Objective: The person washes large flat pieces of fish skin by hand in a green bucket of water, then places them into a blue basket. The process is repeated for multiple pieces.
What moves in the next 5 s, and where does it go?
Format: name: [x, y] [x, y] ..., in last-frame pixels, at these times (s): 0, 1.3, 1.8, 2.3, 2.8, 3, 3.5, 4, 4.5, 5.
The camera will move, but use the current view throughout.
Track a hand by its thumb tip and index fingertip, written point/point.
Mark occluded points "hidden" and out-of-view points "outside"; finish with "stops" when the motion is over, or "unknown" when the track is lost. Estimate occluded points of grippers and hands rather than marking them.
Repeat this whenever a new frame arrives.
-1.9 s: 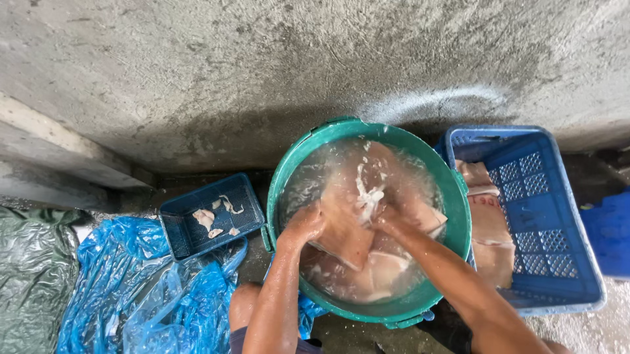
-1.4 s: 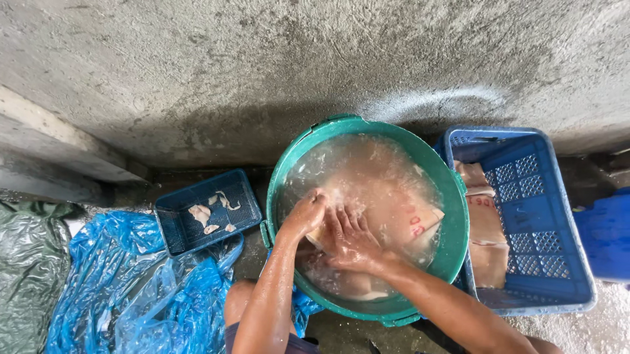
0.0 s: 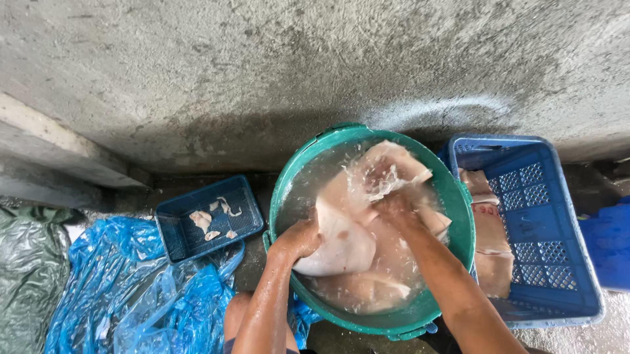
folded pink skin sheet with red stamp: [356, 211] [364, 208] [366, 213] [381, 217] [393, 226] [393, 224] [408, 212] [414, 218] [434, 218] [428, 227]
left hand: [316, 235]/[309, 207] [320, 198]/[321, 212] [333, 241]/[320, 196] [396, 319]/[400, 259] [375, 266]/[362, 220] [375, 259]/[346, 203] [372, 239]/[369, 209] [366, 226]/[367, 209] [365, 228]/[367, 211] [377, 230]/[377, 213]
right hand: [360, 197]/[365, 177] [314, 252]/[328, 212] [348, 264]/[355, 223] [377, 233]/[369, 219] [380, 221]/[368, 210] [389, 222]/[381, 218] [454, 216]/[459, 195] [460, 218]/[478, 204] [494, 215]/[496, 210] [485, 227]/[480, 220]

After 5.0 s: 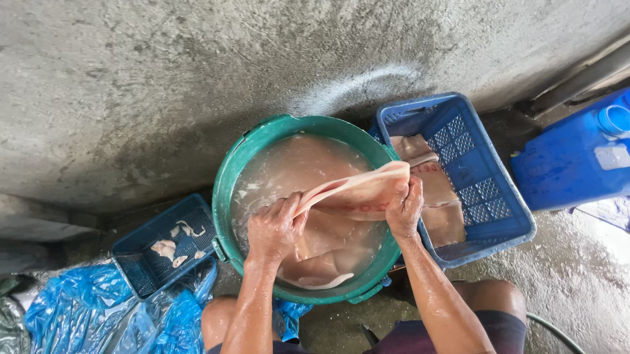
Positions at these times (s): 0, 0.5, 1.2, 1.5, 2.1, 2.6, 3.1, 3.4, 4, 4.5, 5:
folded pink skin sheet with red stamp: [356, 195] [489, 175] [425, 203] [409, 196] [426, 184] stops
long pink skin sheet with red numbers: hidden hidden hidden hidden hidden [314, 204] [318, 212] [307, 207] [300, 201] [292, 195] [296, 199]
left hand: [305, 208]/[298, 193] [436, 177]/[428, 166] [404, 196]/[394, 185] [383, 194]/[381, 186] [407, 158]/[417, 140] [297, 229]/[288, 205] [311, 260]/[307, 214] [303, 230]/[305, 213] [304, 221]/[301, 213] [292, 226]/[292, 210] [294, 224]/[295, 214]
right hand: [400, 180]/[399, 176] [553, 181]/[553, 173] [464, 192]/[468, 193] [440, 204]/[445, 193] [427, 159]/[425, 146] [333, 202]/[349, 179] [332, 206]/[329, 202] [317, 220]/[324, 190] [311, 222]/[312, 203] [296, 216]/[304, 206] [310, 217]/[312, 199]

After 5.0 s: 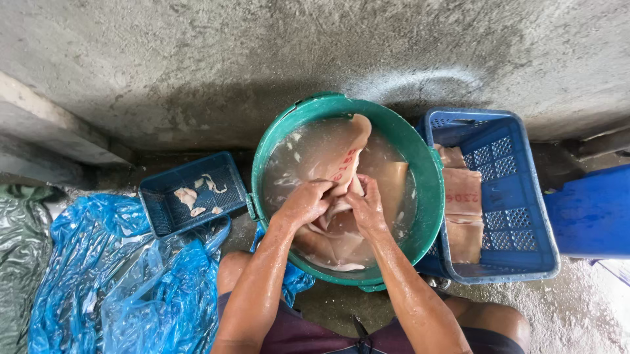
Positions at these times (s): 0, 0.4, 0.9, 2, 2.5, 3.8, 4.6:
long pink skin sheet with red numbers: [341, 172] [336, 172] [328, 184] [333, 194] [338, 190] [338, 184] [332, 192]
left hand: [334, 196]/[336, 186] [325, 185]/[324, 179] [310, 172]/[309, 169] [307, 196]/[292, 166] [306, 190]/[299, 165] [312, 188]/[299, 179] [309, 208]/[287, 168]
right hand: [348, 194]/[353, 177] [331, 197]/[348, 183] [359, 198]/[367, 181] [337, 192]/[341, 175] [344, 187]/[350, 170] [337, 172]/[341, 149] [339, 187]/[343, 167]

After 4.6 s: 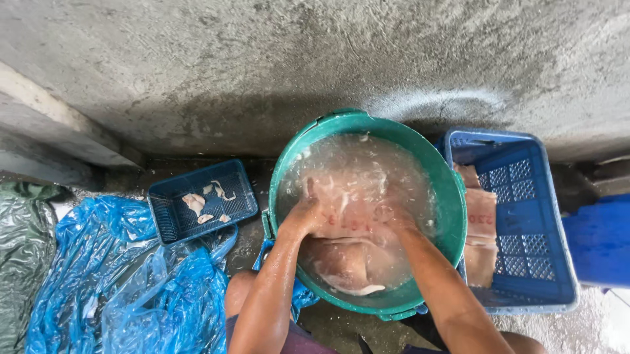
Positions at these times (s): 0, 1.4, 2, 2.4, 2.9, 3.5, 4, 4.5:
long pink skin sheet with red numbers: [349, 206] [347, 199] [359, 199] [374, 182] [364, 207] [364, 209] [369, 202] [364, 205]
left hand: [325, 222]/[304, 179] [345, 207]/[341, 188] [336, 197]/[344, 181] [290, 174]/[297, 157] [311, 189]/[288, 156] [304, 196]/[293, 165] [309, 200]/[295, 172] [304, 198]/[294, 173]
right hand: [356, 201]/[361, 180] [357, 209]/[359, 192] [364, 207]/[365, 189] [448, 195]/[447, 185] [406, 177]/[417, 154] [363, 208]/[368, 186] [328, 228]/[327, 209] [342, 213]/[345, 198]

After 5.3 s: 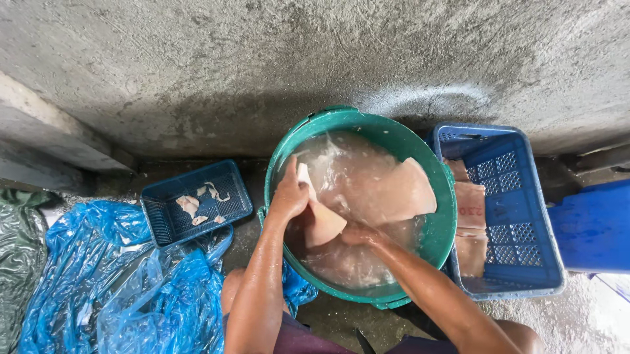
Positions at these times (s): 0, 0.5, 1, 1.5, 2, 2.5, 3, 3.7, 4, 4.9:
long pink skin sheet with red numbers: [359, 202] [351, 187] [357, 207] [363, 207] [435, 207] [429, 233] [527, 203] [488, 185] [474, 181] [470, 177]
left hand: [302, 185]/[290, 158] [315, 160]/[309, 144] [343, 209]/[326, 183] [349, 230]/[335, 174] [385, 224]/[363, 156] [390, 233]/[391, 212] [488, 187]/[482, 169] [471, 175]/[464, 165] [452, 175]/[457, 150] [366, 195]/[368, 169]
right hand: [330, 228]/[329, 219] [350, 205]/[346, 201] [368, 215]/[382, 192] [371, 218]/[371, 211] [467, 226]/[475, 210] [473, 241]/[491, 236] [574, 233]/[583, 233] [525, 199]/[525, 202] [500, 196]/[505, 190] [410, 183]/[417, 164]

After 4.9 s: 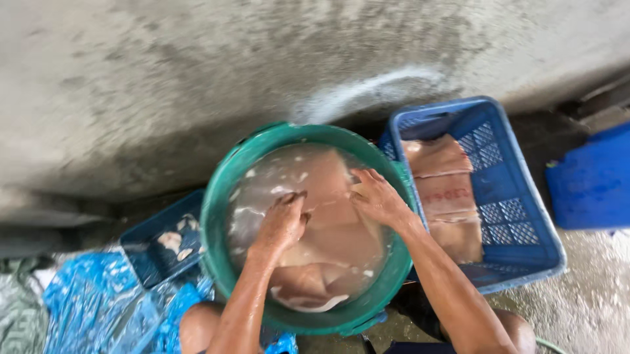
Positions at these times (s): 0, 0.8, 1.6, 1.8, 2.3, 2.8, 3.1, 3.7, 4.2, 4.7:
pale pink skin sheet with white underside: [328, 192] [295, 232] [291, 223] [288, 224] [284, 221] [279, 208] [271, 214] [270, 220] [305, 218] [291, 206]
left hand: [309, 215]/[305, 189] [294, 231]/[258, 189] [276, 234]/[273, 220] [269, 225]/[265, 216] [233, 221]/[230, 214] [195, 229]/[183, 203] [199, 231]/[188, 205] [227, 226]/[228, 208] [286, 219]/[274, 199] [267, 199]/[250, 191]
right hand: [350, 195]/[356, 171] [309, 238]/[314, 217] [297, 223]/[295, 209] [288, 231]/[286, 214] [327, 229]/[321, 220] [322, 203]/[331, 177] [315, 205]/[326, 190] [302, 201]/[315, 195] [316, 217]/[311, 204] [298, 205]/[304, 182]

